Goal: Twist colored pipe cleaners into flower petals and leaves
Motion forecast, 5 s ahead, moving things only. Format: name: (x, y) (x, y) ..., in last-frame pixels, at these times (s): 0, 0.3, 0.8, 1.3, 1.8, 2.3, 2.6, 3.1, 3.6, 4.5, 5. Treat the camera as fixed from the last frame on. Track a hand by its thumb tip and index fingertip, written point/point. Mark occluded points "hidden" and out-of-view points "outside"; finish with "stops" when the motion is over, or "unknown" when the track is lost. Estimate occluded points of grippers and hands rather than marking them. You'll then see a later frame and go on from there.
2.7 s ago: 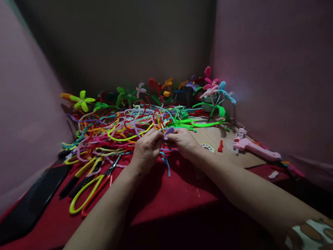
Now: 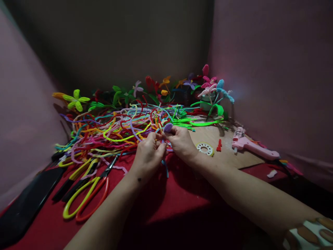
purple pipe cleaner petal: (168, 129) (162, 132) (155, 131) (153, 131) (154, 131) (153, 131) (154, 132) (149, 131) (156, 131) (180, 118) hidden
right hand: (162, 132)/(162, 135) (158, 139)/(163, 142) (158, 142)/(163, 147) (160, 142)/(163, 146) (158, 140)/(160, 145) (158, 143)/(161, 147) (160, 144)/(163, 148) (156, 147)/(161, 151) (159, 146)/(161, 147) (173, 129)/(174, 128) (189, 122)/(189, 121)

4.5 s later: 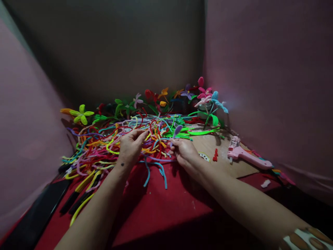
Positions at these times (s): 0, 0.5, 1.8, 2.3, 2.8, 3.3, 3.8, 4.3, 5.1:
purple pipe cleaner petal: (177, 131) hidden (197, 140) stops
long purple pipe cleaner: (164, 160) (164, 160) (178, 134) (161, 146) (158, 162) (164, 145) (155, 139) (154, 141) (151, 142)
left hand: (149, 133)/(149, 133) (151, 157)/(152, 161) (155, 142)/(157, 147) (164, 149)/(163, 158) (136, 137)/(135, 136) (157, 147)/(158, 143) (161, 146)/(159, 147) (160, 147)/(161, 148) (155, 143)/(154, 146)
right hand: (171, 141)/(172, 141) (186, 133)/(186, 131) (166, 137)/(166, 136) (162, 141)/(161, 142) (157, 150)/(157, 152) (167, 136)/(166, 137) (158, 147)/(158, 152) (156, 151)/(156, 158) (155, 151)/(158, 156)

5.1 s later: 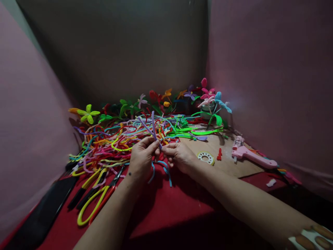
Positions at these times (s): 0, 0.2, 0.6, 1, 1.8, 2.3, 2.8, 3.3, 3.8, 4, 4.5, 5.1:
long purple pipe cleaner: (157, 140) (159, 140) (157, 141) (157, 141) (156, 141) (161, 140) (169, 140) (166, 142) (163, 143) stops
left hand: (161, 141)/(160, 143) (164, 144)/(163, 145) (162, 144)/(161, 144) (161, 143)/(161, 141) (161, 141)/(157, 147) (163, 143)/(162, 146) (173, 152)/(169, 157) (170, 157)/(163, 163) (162, 145)/(163, 146) (164, 147)/(162, 150) (163, 150)/(161, 153) (162, 150)/(163, 151)
right hand: (161, 149)/(163, 153) (161, 148)/(164, 153) (160, 153)/(163, 156) (160, 152)/(161, 156) (161, 152)/(163, 152) (163, 149)/(164, 149) (166, 144)/(169, 145) (164, 147)/(167, 149) (162, 150)/(163, 150) (161, 151)/(163, 153) (163, 152)/(164, 154) (164, 154)/(166, 156)

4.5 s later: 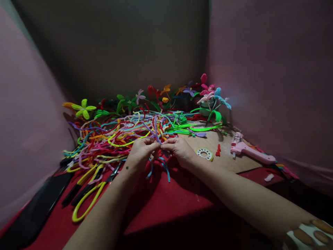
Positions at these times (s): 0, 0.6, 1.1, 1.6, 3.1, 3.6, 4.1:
long purple pipe cleaner: (158, 139) (160, 138) (156, 142) (152, 152) (160, 136) (159, 137) (161, 140)
left hand: (161, 145)/(160, 149) (160, 145)/(161, 146) (157, 153)/(157, 156) unknown
right hand: (161, 148)/(162, 149) (162, 149)/(164, 152) (161, 152)/(161, 156) (162, 148)/(161, 153) (161, 144)/(160, 147) stops

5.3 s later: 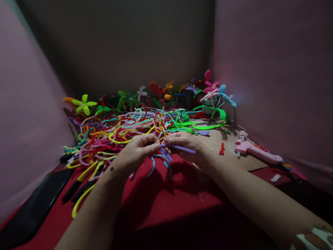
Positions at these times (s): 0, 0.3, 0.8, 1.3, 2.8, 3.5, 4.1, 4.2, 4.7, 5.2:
long purple pipe cleaner: (166, 147) (164, 154) (166, 156) (163, 156) (162, 146) (163, 142) (161, 142) (161, 143) stops
left hand: (161, 145)/(159, 150) (161, 146)/(158, 151) (162, 145)/(159, 150) (163, 141)/(159, 145) (160, 140)/(159, 146) (163, 139)/(162, 144) (161, 136)/(160, 137) (160, 136)/(158, 137) (159, 136)/(156, 141) (160, 138)/(158, 144)
right hand: (164, 141)/(165, 146) (162, 150)/(166, 152) (161, 151)/(163, 151) (159, 145)/(163, 149) (159, 148)/(162, 153) (160, 145)/(165, 153) (160, 147)/(164, 153) (160, 149)/(164, 154) (159, 151)/(162, 155) (160, 150)/(160, 154)

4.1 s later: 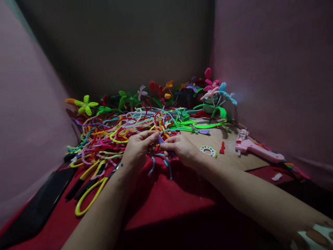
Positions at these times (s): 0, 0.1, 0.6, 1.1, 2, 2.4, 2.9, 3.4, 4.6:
long purple pipe cleaner: (161, 141) (160, 142) (159, 143) (159, 144) (167, 136) (168, 134) (167, 139) (167, 135) (169, 135)
left hand: (160, 135)/(159, 137) (159, 135)/(158, 136) (158, 135)/(156, 140) (159, 137)/(157, 143) (165, 138)/(164, 142) (168, 142)/(165, 151) (169, 143)/(168, 151) (168, 142)/(166, 151) (165, 142)/(166, 144)
right hand: (159, 147)/(163, 152) (159, 148)/(163, 153) (158, 150)/(162, 155) (159, 149)/(160, 153) (164, 136)/(162, 137) (164, 137)/(162, 137) (169, 130)/(166, 131) (165, 136)/(164, 138) (166, 137)/(167, 138)

